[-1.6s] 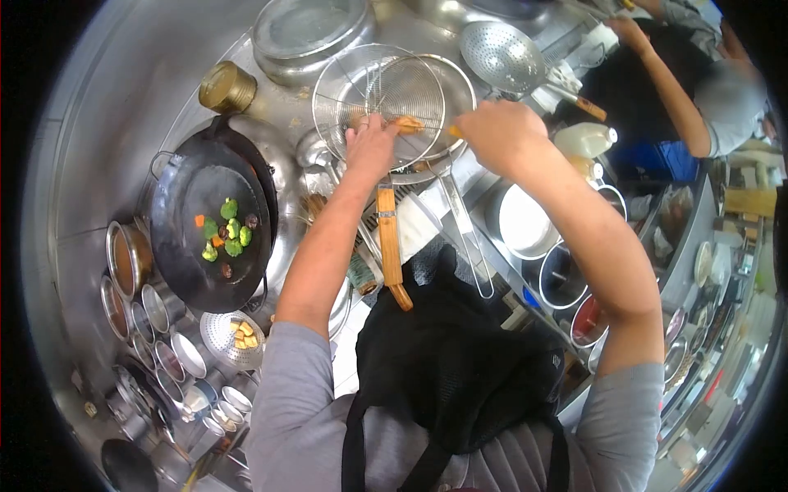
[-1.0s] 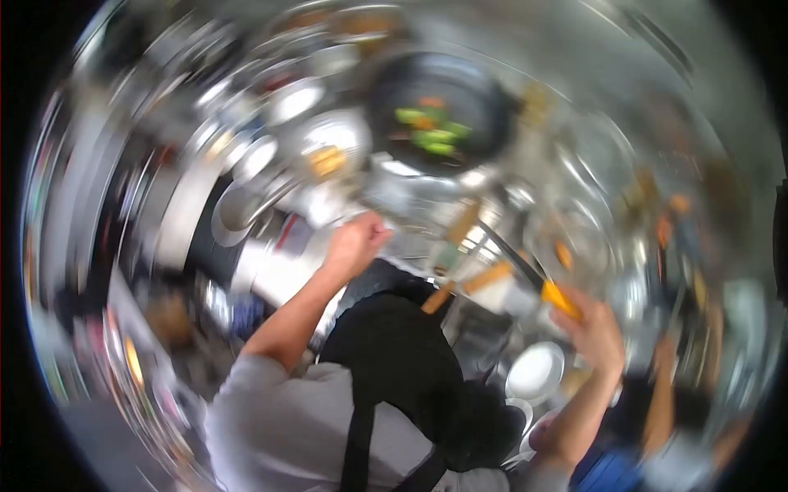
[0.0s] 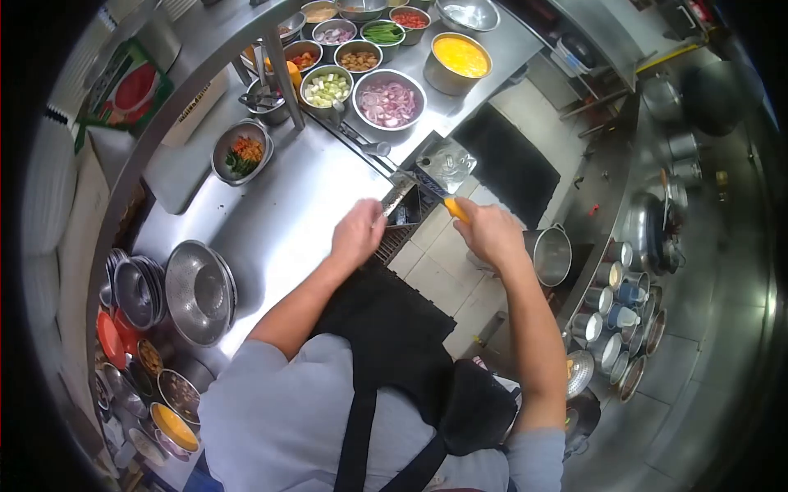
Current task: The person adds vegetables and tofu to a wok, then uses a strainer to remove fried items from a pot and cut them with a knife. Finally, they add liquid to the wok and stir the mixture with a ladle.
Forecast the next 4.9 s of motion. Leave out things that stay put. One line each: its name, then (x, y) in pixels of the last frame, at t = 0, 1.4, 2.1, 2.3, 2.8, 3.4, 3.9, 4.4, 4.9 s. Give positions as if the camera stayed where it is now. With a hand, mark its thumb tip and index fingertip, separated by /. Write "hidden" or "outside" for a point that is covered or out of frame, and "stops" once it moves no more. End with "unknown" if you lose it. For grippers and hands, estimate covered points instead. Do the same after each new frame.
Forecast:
knife with orange handle: (441, 196) hidden hidden hidden hidden hidden hidden (382, 151) (382, 151)
left hand: (385, 221)/(378, 212) (499, 473)/(501, 469) (486, 486)/(493, 488) (479, 483)/(487, 488) (487, 487)/outside (456, 489)/(458, 481) (507, 435)/(499, 429) (542, 447)/(555, 449) (540, 441)/(548, 445)
right hand: (460, 225)/(463, 206) outside outside outside outside outside outside (483, 466)/(487, 464) (431, 454)/(429, 453)

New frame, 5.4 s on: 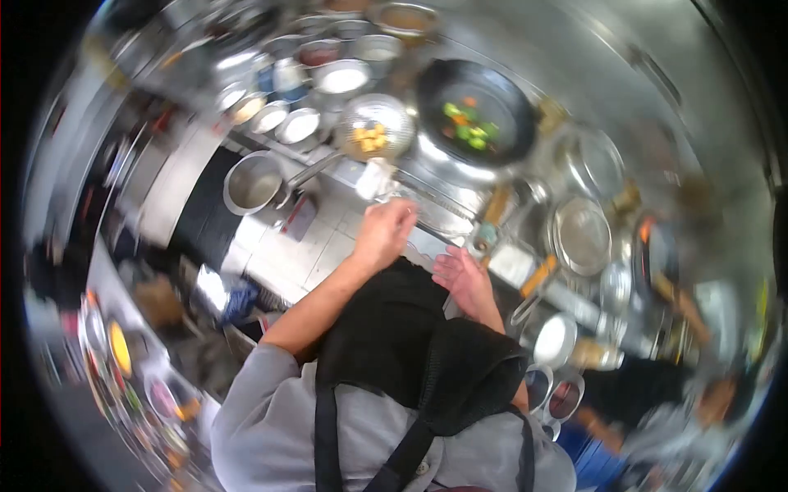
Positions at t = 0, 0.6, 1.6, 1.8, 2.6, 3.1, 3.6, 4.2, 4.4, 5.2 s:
left hand: (416, 223)/(412, 212) (390, 378)/(388, 341) unknown
right hand: (467, 251)/(448, 250) (375, 325)/(362, 319) outside outside unknown

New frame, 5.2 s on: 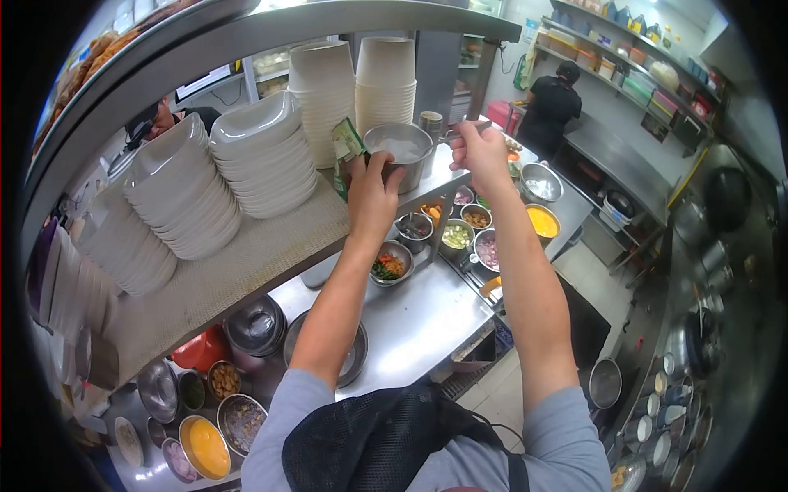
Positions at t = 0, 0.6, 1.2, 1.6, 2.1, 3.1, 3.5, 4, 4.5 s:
long metal spoon: (448, 135) (450, 140) (504, 170) (605, 387) hidden hidden hidden hidden (540, 416)
left hand: (402, 172)/(390, 159) (405, 174)/(394, 158) (426, 262)/(423, 244) (447, 378)/(436, 374) (539, 424)/(539, 421) (539, 464)/(542, 459) (534, 464)/(536, 456) (534, 464)/(537, 457) (500, 428)/(500, 420)
right hand: (465, 122)/(455, 132) (484, 131)/(476, 132) (543, 170)/(532, 171) (620, 404)/(614, 398) unknown

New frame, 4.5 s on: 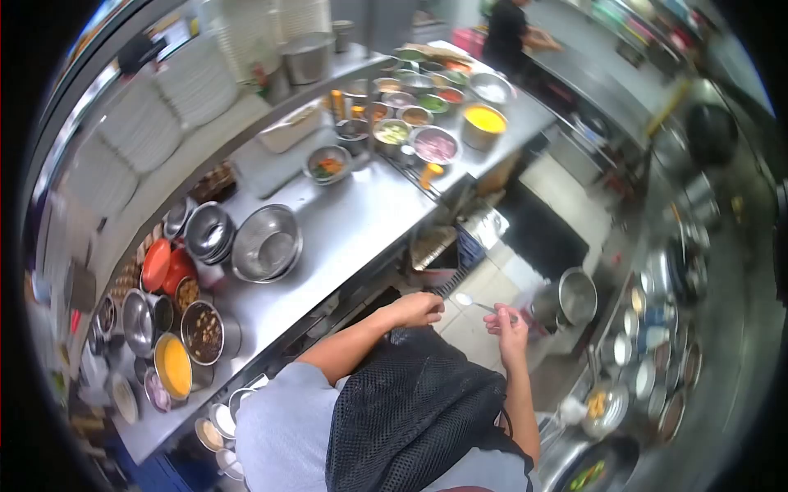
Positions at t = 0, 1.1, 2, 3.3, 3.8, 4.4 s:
long metal spoon: (480, 305) (331, 40) hidden hidden hidden hidden
left hand: (437, 319)/(439, 311) (355, 227)/(353, 226) (508, 371)/(516, 369) outside outside outside
right hand: (504, 309)/(496, 307) (343, 48)/(362, 42) outside outside outside outside

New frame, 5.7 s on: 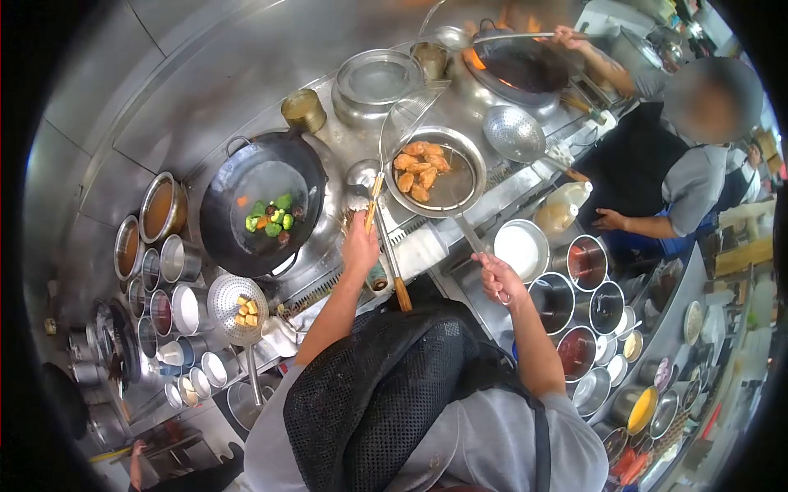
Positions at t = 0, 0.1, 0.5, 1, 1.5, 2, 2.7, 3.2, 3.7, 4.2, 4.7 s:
wire skimmer with wooden handle: (410, 125) (406, 121) (418, 133) (420, 161) (415, 162) (415, 134) (451, 169) (465, 158) (445, 194) (452, 211) (454, 162)
fine mesh strainer with metal handle: (440, 172) (438, 172) (454, 160) (443, 154) (490, 119) (451, 156) (440, 168) stops
batch of golden fried pieces: (420, 169) (419, 168) (436, 153) (435, 161) (413, 166) (396, 137) (424, 170) (427, 153) (427, 163) (429, 167) (424, 118)
left hand: (373, 226)/(365, 213) (371, 225)/(362, 213) (390, 233)/(382, 225) (419, 250)/(414, 251) (407, 261)/(404, 259) (398, 253)/(395, 253) (442, 260)/(439, 260) (464, 275)/(458, 262) (383, 405)/(375, 392) (394, 432)/(387, 421) (407, 415)/(400, 406)
right hand: (486, 259)/(476, 258) (487, 263)/(476, 262) (506, 267)/(495, 266) (493, 265)/(495, 260) (505, 260)/(503, 256) (472, 253)/(464, 256) (470, 267)/(478, 251) (456, 237)/(451, 240) (454, 237)/(454, 247) (463, 245)/(464, 256) (485, 234)/(477, 240)

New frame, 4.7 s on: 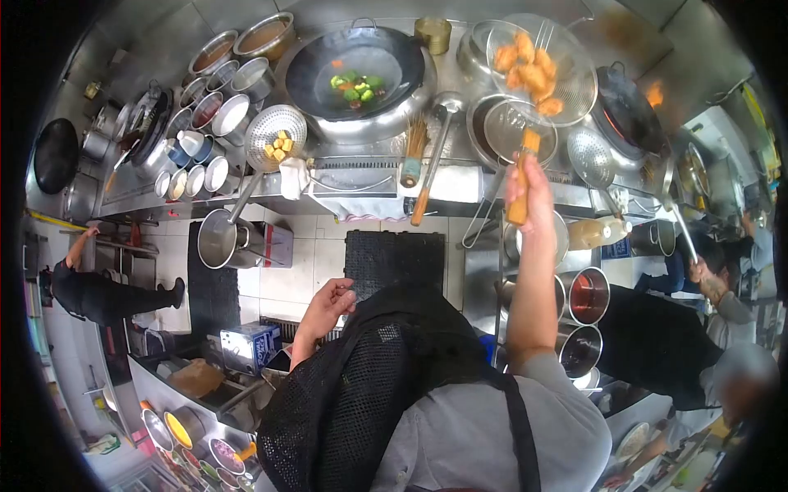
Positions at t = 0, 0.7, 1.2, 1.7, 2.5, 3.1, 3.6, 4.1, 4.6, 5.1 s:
wire skimmer with wooden handle: (537, 74) (546, 91) (527, 99) (325, 135) (266, 476) outside outside outside stops
batch of golden fried pieces: (528, 71) (536, 92) (518, 103) (323, 148) (262, 477) outside outside outside outside outside
left hand: (353, 296)/(352, 286) (360, 290)/(358, 280) (349, 290)/(350, 281) (280, 356)/(284, 360) outside outside outside outside outside outside
right hand: (530, 158)/(521, 160) (528, 160)/(525, 164) (514, 160)/(512, 165) (415, 200)/(407, 200) (273, 445)/(274, 440) (286, 485)/(283, 479) outside outside outside outside

